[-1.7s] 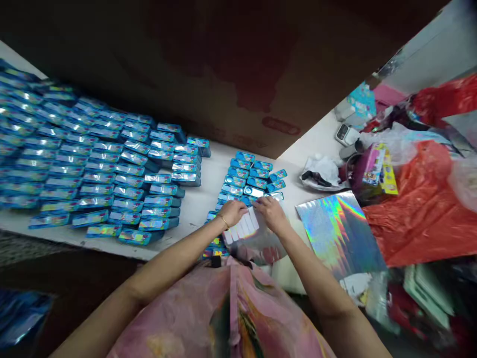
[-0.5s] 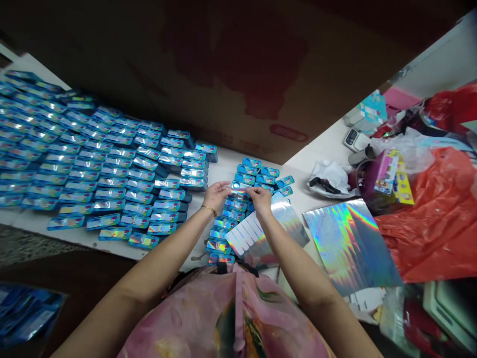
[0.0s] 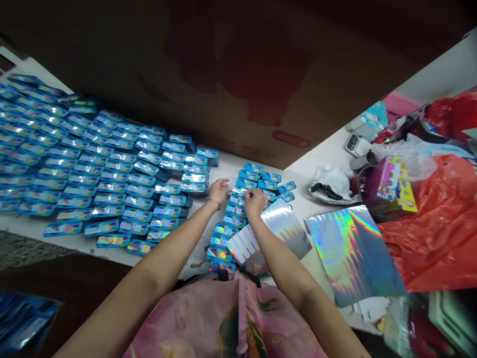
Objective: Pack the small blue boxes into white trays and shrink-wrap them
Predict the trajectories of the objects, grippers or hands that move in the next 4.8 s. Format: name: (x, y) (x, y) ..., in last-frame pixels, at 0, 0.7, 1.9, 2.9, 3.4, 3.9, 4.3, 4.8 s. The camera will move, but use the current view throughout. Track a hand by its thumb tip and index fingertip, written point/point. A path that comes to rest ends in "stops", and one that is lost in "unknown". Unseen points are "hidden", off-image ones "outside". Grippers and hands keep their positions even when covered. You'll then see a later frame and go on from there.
left hand: (233, 188)/(230, 181) (233, 196)/(231, 191) (258, 218)/(256, 220) (237, 186)/(234, 179) (235, 180)/(234, 173) (233, 183)/(236, 180) (261, 216)/(258, 215) (260, 211)/(258, 212)
right hand: (248, 191)/(247, 194) (248, 207)/(242, 200) (270, 221)/(262, 214) (249, 186)/(248, 188) (249, 181)/(247, 183) (256, 188)/(250, 184) (270, 202)/(263, 199) (280, 209)/(276, 211)

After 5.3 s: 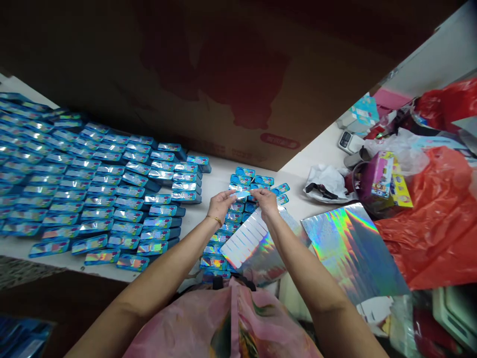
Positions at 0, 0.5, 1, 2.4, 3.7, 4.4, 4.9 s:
holographic sticker sheet: (262, 245) (262, 245) (262, 245) (265, 242) (257, 226) stops
holographic sticker strip: (242, 194) (233, 179) (236, 179) hidden hidden hidden hidden
holographic sticker strip: hidden hidden hidden (267, 199) (238, 170) (240, 170) (245, 171)
left hand: (237, 195)/(235, 190) (228, 178)/(225, 172) (228, 180)/(228, 174) (253, 197)/(255, 197) (234, 168)/(234, 161) (235, 169)/(234, 163) (230, 169)/(231, 171)
right hand: (252, 189)/(250, 191) (244, 179)/(241, 181) (246, 180)/(244, 177) (275, 193)/(272, 197) (251, 169)/(247, 172) (250, 171)/(248, 173) (258, 177)/(253, 174)

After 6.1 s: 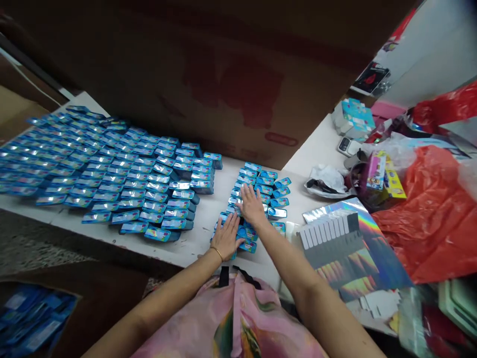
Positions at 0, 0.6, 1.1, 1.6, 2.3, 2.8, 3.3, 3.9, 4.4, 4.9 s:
holographic sticker sheet: (337, 257) (337, 257) (337, 257) (329, 246) (324, 257) (316, 264) (303, 292) (299, 267) (307, 263) (299, 257)
row of small blue boxes: (236, 207) (206, 204) (207, 200) stops
holographic sticker strip: hidden hidden hidden hidden hidden hidden hidden hidden (348, 246) (284, 250)
left hand: (244, 238)/(241, 218) (213, 229)/(209, 210) (213, 227)/(209, 208) (225, 238)/(230, 219) (278, 274)/(284, 261) (261, 282)/(268, 269) (302, 297)/(302, 280) (320, 252)/(318, 253) (305, 229)/(303, 227) (276, 248)/(272, 240)
right hand: (240, 203)/(243, 189) (217, 183)/(226, 172) (212, 164)/(221, 156) (349, 214)/(363, 204) (345, 227)/(339, 223) (341, 238)/(334, 233) (322, 281)/(320, 281) (334, 245)/(325, 238) (353, 252)/(346, 249) (297, 248)/(294, 250)

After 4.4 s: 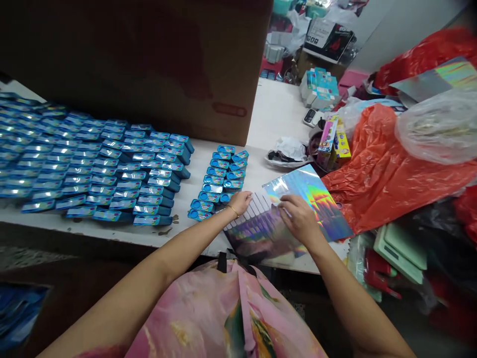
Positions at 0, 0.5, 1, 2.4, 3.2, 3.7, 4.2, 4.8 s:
holographic sticker strip: (274, 203) (221, 216) (189, 216) (195, 216) (201, 216) stops
left hand: (252, 198)/(253, 197) (214, 215)/(217, 211) (183, 211)/(184, 213) (191, 215)/(196, 218) (255, 213)/(256, 200) (263, 203)/(262, 205) (263, 204)/(262, 207) (256, 202)/(257, 200)
right hand: (279, 208)/(276, 207) (233, 213)/(234, 216) (199, 218)/(200, 220) (206, 228)/(201, 217) (278, 198)/(272, 189) (277, 204)/(269, 199) (276, 203)/(270, 197) (279, 214)/(278, 216)

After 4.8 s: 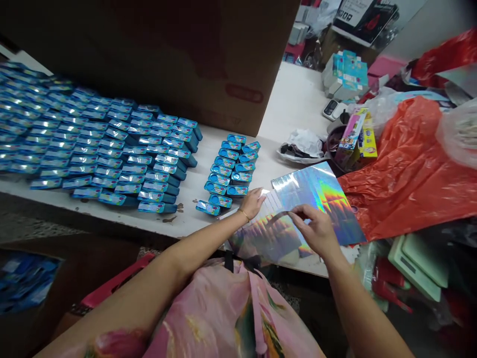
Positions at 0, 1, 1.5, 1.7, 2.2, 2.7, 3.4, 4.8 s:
holographic sticker sheet: (267, 231) (256, 224) (256, 224) (256, 224) (249, 229) (264, 230) (272, 240) (240, 230)
holographic sticker strip: (278, 216) (212, 200) (216, 200) (216, 201) (221, 199) (221, 199) hidden hidden
left hand: (265, 198)/(266, 195) (206, 196)/(206, 188) (209, 198)/(205, 190) (208, 197)/(208, 200) (213, 218)/(213, 220) (235, 228)/(230, 217) (227, 217)/(230, 214) (226, 200)/(229, 202)
right hand: (292, 215)/(291, 217) (222, 202)/(222, 205) (225, 201)/(226, 202) (224, 206)/(222, 200) (270, 203)/(277, 196) (294, 222)/(300, 211) (316, 241)/(320, 225) (271, 197)/(268, 192)

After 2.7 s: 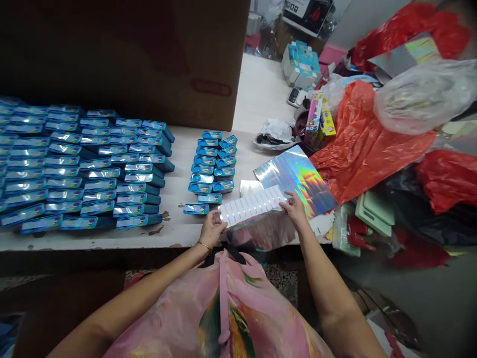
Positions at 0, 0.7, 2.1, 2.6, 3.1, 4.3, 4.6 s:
holographic sticker sheet: (256, 216) (266, 216) (236, 217) (216, 219) (197, 219) stops
left hand: (229, 222)/(221, 213) (220, 210)/(223, 207) (215, 196)/(218, 198) (208, 196)/(212, 200) (180, 191)/(189, 189) (186, 192)/(189, 186) (178, 205)/(181, 204)
right hand: (280, 203)/(283, 193) (301, 211)/(301, 198) (256, 185)/(253, 181) (213, 203)/(206, 198) (206, 186)/(206, 189) (204, 192)/(202, 188) (211, 200)/(205, 196)

